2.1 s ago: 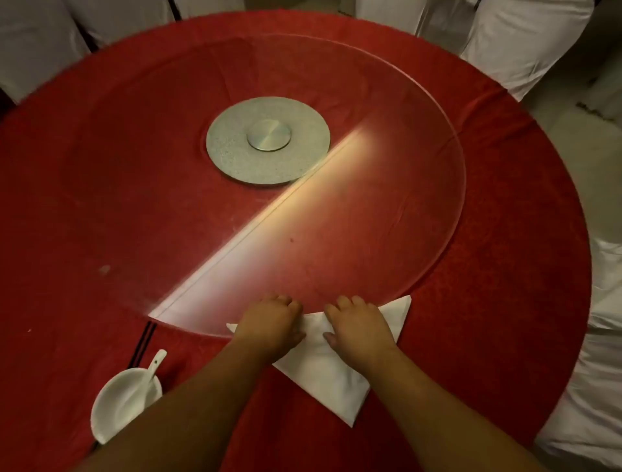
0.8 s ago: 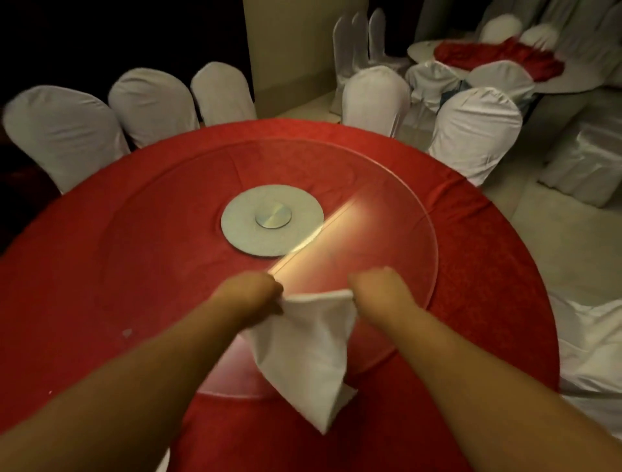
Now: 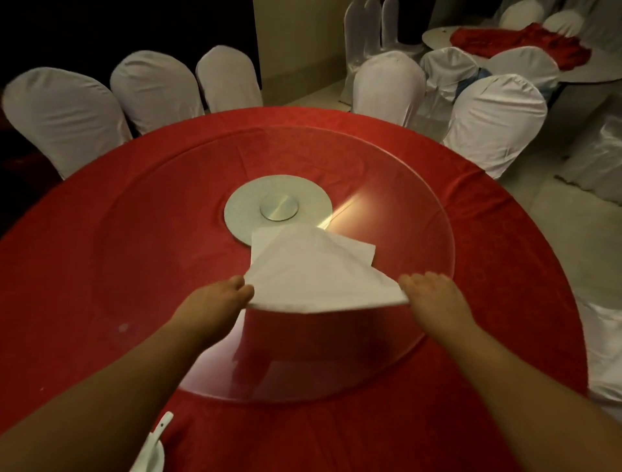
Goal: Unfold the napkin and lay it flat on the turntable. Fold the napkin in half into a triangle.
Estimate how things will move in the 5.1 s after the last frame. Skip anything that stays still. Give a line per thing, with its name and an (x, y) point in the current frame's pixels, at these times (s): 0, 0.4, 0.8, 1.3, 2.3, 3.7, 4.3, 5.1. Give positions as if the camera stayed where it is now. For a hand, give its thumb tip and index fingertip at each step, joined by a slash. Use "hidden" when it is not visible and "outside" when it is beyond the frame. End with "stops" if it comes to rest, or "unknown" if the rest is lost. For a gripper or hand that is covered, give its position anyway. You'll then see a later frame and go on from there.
white cloth napkin: (313, 272) (306, 307) (308, 307) (308, 307) (319, 309) (330, 300) (331, 293) (329, 294)
left hand: (232, 306)/(237, 302) (251, 362)/(248, 359) (231, 380)/(235, 365) (243, 390)/(240, 371) (292, 395)/(275, 400) (265, 297)/(255, 277) (269, 285)/(260, 269) (243, 272)/(228, 278)
right hand: (414, 296)/(409, 292) (369, 359)/(367, 348) (364, 366)/(361, 337) (398, 393)/(380, 367) (306, 404)/(297, 385) (345, 252)/(350, 260) (359, 243)/(367, 248) (364, 254)/(377, 252)

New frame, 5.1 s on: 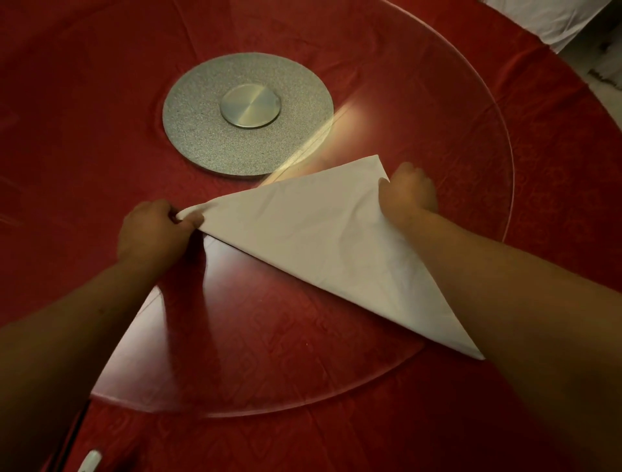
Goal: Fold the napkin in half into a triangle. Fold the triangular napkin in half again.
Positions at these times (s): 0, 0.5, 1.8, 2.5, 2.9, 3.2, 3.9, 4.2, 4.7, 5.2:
white cloth napkin: (335, 241) (316, 251) (293, 261) (296, 257) (300, 259) (278, 256) (264, 262) (271, 263) (270, 260) (260, 289)
left hand: (199, 215)/(176, 227) (160, 235)/(149, 235) (133, 293)/(121, 288) (149, 312)/(128, 325) (154, 316)/(127, 333) (145, 320)/(142, 318) (161, 326)/(165, 312) (167, 331)/(175, 316) (164, 329)/(164, 320) (196, 302)/(200, 281)
right hand: (386, 179)/(405, 175) (373, 231)/(396, 232) (396, 244)/(421, 246) (415, 255)/(451, 268) (433, 257)/(447, 273) (322, 266)/(319, 241) (182, 315)/(179, 310) (193, 323)/(191, 317) (194, 336)/(194, 312) (223, 375)/(222, 366)

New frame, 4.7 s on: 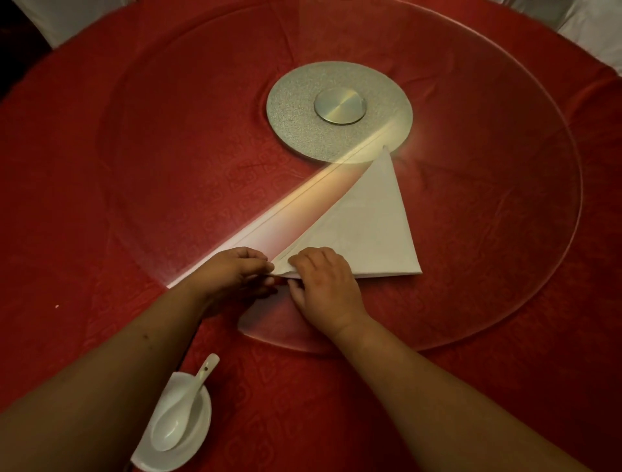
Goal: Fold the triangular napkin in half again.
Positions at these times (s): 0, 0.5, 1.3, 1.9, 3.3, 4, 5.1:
white cloth napkin: (364, 229) (353, 251) (358, 223) (366, 219) (345, 227) (342, 226) (348, 231)
left hand: (273, 272)/(271, 265) (300, 254)/(301, 239) (322, 234)/(327, 230) (331, 235)/(328, 225) (311, 219)/(308, 197) (309, 223)/(303, 201) (314, 224)/(307, 201)
right hand: (294, 282)/(294, 263) (317, 316)/(314, 310) (374, 209)/(378, 220) (357, 174)/(354, 175) (324, 204)/(331, 182) (317, 229)/(329, 197) (392, 236)/(404, 208)

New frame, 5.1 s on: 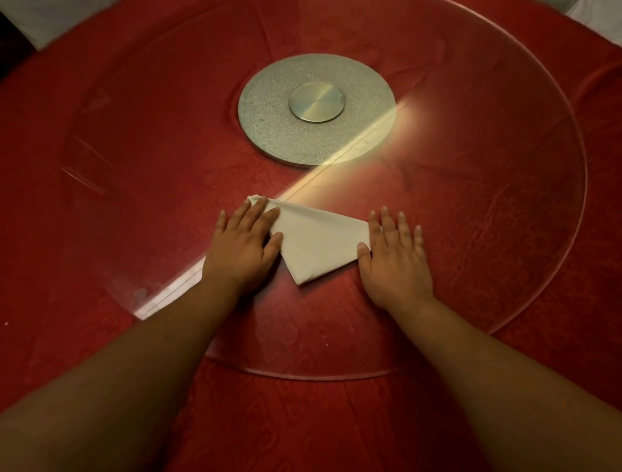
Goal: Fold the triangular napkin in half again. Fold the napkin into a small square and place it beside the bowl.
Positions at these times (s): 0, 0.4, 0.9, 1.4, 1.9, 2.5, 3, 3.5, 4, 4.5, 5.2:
white cloth napkin: (317, 238) (316, 238) (316, 239) (316, 238) (317, 241) (318, 265) (312, 287) (313, 281) (313, 255) (305, 254) (311, 258)
left hand: (278, 232)/(273, 207) (279, 233)/(272, 207) (279, 232)/(273, 207) (279, 233)/(272, 208) (280, 235)/(269, 220) (261, 272)/(252, 272) (289, 339)/(285, 355) (281, 306)/(294, 272) (288, 284)/(287, 265) (281, 273)/(289, 263) (300, 247)/(308, 218)
right hand: (364, 244)/(379, 212) (364, 244)/(378, 213) (364, 244)/(378, 213) (364, 243)/(378, 213) (363, 243)/(378, 211) (318, 300)/(324, 265) (302, 367)/(299, 315) (306, 324)/(311, 323) (320, 230)/(326, 238) (309, 226)/(321, 226) (321, 235)/(336, 219)

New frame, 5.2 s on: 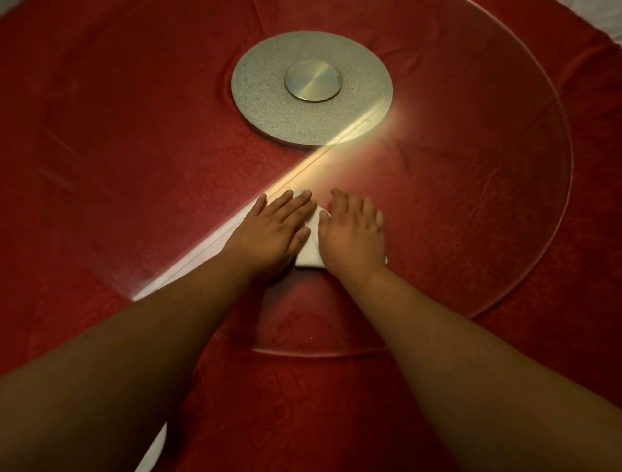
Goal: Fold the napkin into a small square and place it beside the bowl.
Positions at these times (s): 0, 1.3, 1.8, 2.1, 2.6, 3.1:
white cloth napkin: (316, 238) (354, 237) (349, 262) (332, 287) (261, 418) (185, 468)
left hand: (305, 227)/(312, 198) (339, 229)/(332, 202) (312, 271)/(296, 275) (302, 312)/(289, 328) (221, 466)/outside outside
right hand: (326, 215)/(339, 200) (393, 245)/(407, 238) (380, 233)/(394, 216) (337, 236)/(349, 250) (271, 353)/(286, 360) (194, 398)/(207, 399)

